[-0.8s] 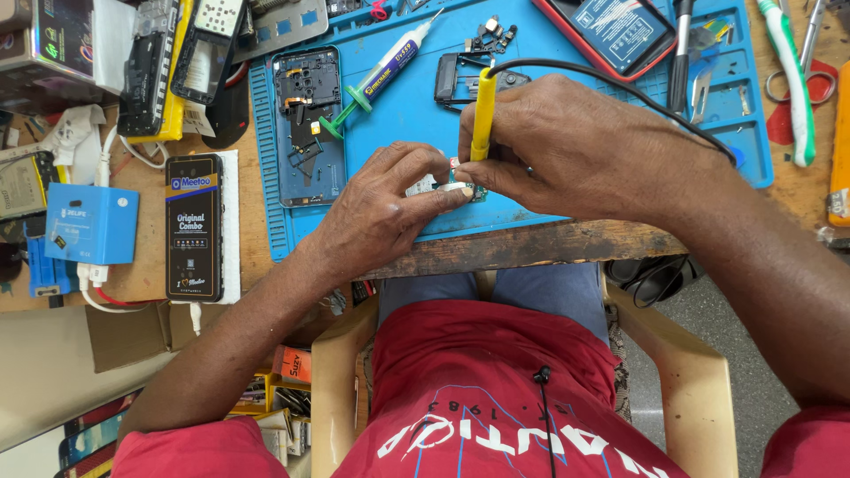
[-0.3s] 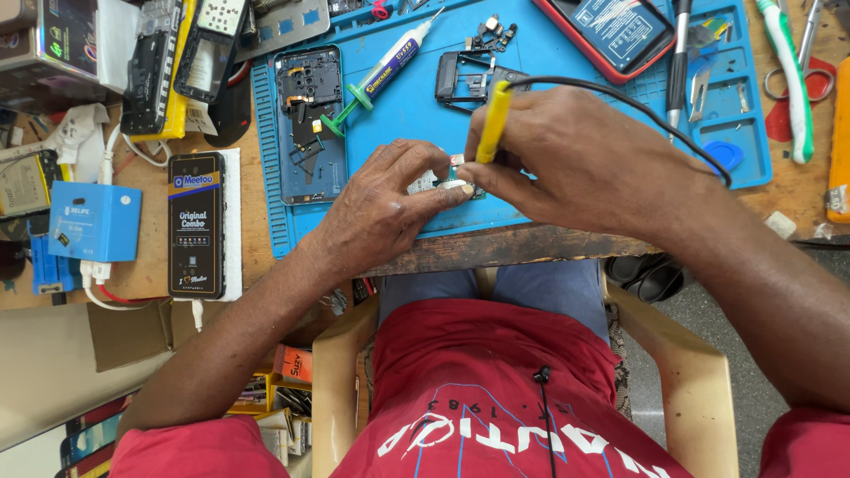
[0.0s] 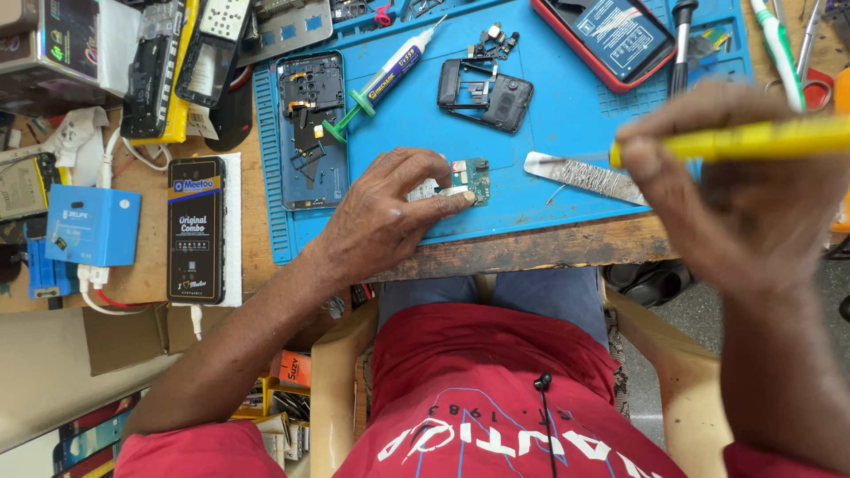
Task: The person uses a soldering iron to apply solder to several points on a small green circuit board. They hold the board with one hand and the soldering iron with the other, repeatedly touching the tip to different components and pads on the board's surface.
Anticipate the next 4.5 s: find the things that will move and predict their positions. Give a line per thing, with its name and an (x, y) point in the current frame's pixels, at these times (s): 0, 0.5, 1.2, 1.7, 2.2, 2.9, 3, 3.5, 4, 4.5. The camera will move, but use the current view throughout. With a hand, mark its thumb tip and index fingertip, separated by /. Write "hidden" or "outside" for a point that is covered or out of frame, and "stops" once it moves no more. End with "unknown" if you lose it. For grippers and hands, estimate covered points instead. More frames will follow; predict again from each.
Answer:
yellow soldering iron: (724, 143) (607, 260) (562, 134) (552, 139) (547, 142) (510, 149) (509, 149) (521, 146) stops
right hand: (630, 140)/(638, 137) (552, 228)/(558, 228) (504, 156)/(518, 161) (500, 163)/(511, 166) (498, 165)/(511, 168) (477, 185)/(489, 171) stops

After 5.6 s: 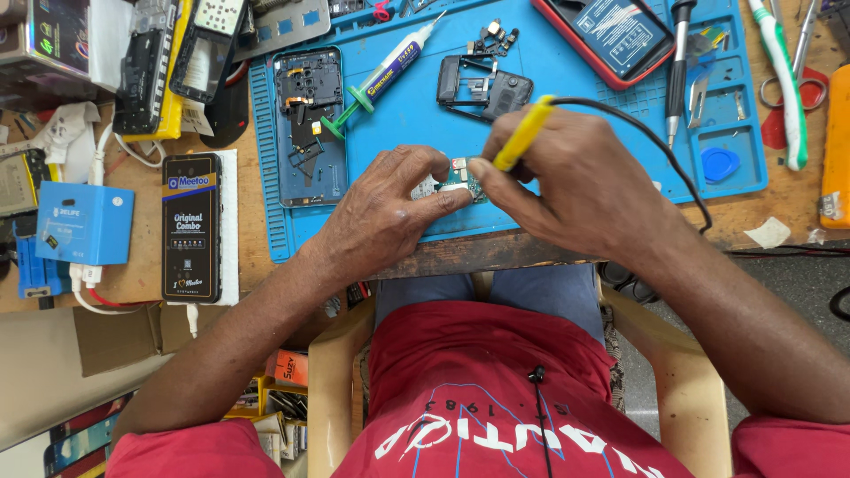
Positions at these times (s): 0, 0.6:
yellow soldering iron: (519, 139) (716, 249)
left hand: (430, 208)/(469, 192) (452, 206)/(468, 142)
right hand: (481, 170)/(501, 162) (665, 201)/(685, 197)

